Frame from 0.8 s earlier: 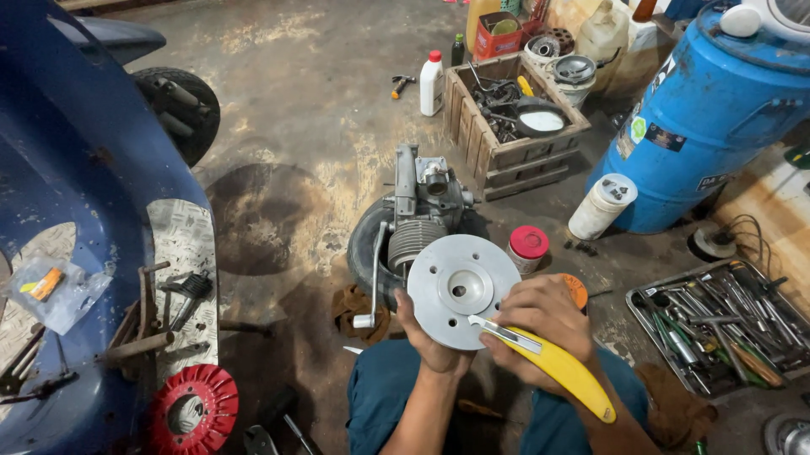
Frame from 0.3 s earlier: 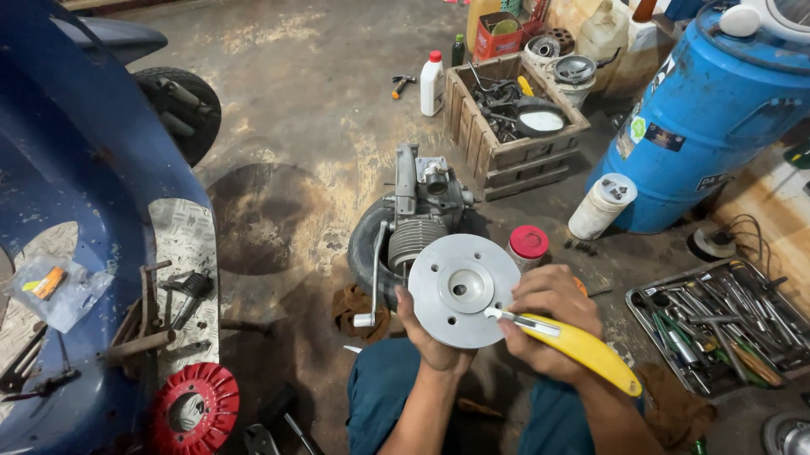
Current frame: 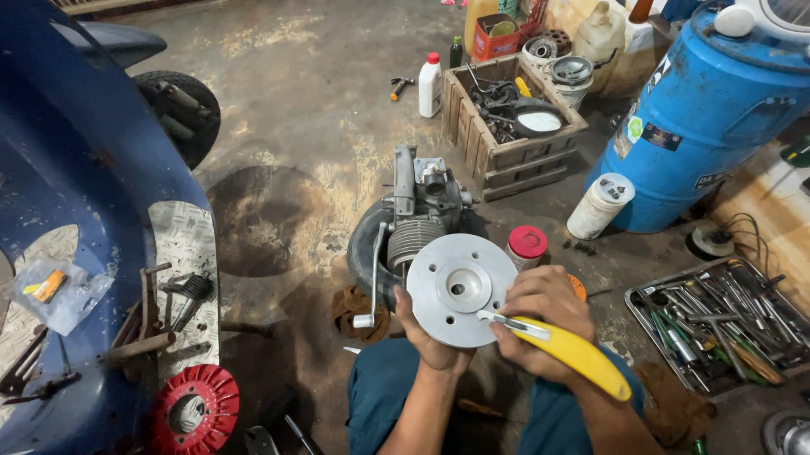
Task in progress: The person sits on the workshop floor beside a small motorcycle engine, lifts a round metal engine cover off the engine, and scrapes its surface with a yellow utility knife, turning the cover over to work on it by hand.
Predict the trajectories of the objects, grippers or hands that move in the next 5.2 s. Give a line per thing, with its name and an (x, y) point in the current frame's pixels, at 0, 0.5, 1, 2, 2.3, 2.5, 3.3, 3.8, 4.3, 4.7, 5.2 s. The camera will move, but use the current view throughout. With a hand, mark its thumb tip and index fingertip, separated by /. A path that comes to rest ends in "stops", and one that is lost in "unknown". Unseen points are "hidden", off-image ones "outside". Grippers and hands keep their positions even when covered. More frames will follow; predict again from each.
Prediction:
round silver finned engine cover: (462, 289) (460, 292) (461, 293) (478, 302) (478, 302) (476, 301) (489, 310) (491, 314) (498, 323) (505, 328) (506, 333)
yellow utility knife: (564, 348) (576, 344) (576, 352) (609, 330) (608, 321) (605, 318) (612, 309) (614, 307) (624, 308) (629, 311) (621, 310)
left hand: (396, 294)/(438, 256) (393, 296)/(433, 258) (397, 295)/(437, 259) (414, 299)/(455, 268) (412, 297)/(454, 265) (411, 295)/(454, 265) (429, 298)/(473, 261) (429, 300)/(480, 262) (443, 306)/(493, 270) (453, 320)/(504, 265) (466, 325)/(510, 270)
right hand: (493, 328)/(503, 317) (506, 317)/(515, 304) (503, 326)/(515, 316) (532, 314)/(539, 302) (530, 306)/(538, 295) (530, 312)/(535, 302) (536, 301)/(542, 287) (538, 306)/(543, 290) (542, 307)/(546, 296) (547, 313)/(550, 305) (539, 324)/(560, 305)

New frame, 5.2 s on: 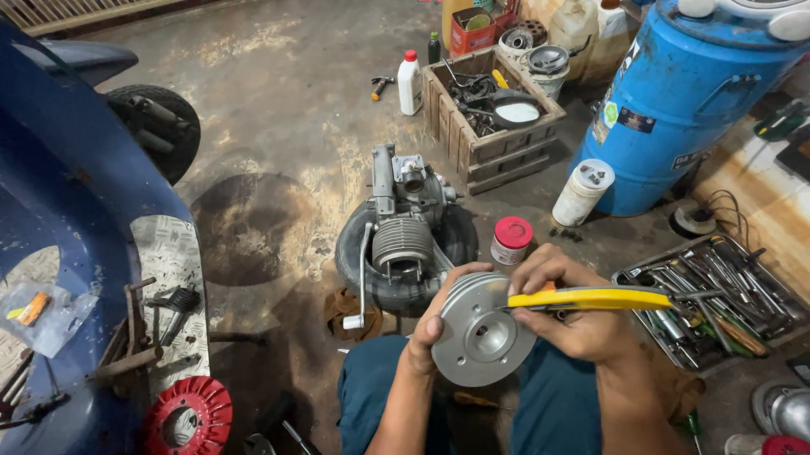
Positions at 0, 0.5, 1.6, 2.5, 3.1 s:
round silver finned engine cover: (482, 329) (490, 315) (534, 274) (527, 277) (502, 275)
yellow utility knife: (590, 298) (634, 284) (633, 258) (629, 269) (604, 254)
left hand: (440, 323)/(486, 265) (445, 307)/(483, 255) (489, 288)/(480, 250) (474, 284)/(476, 249) (478, 298)/(462, 257)
right hand: (513, 318)/(531, 297) (581, 255)/(583, 238) (592, 238)/(584, 234) (588, 244)/(583, 236) (567, 235)/(550, 225)

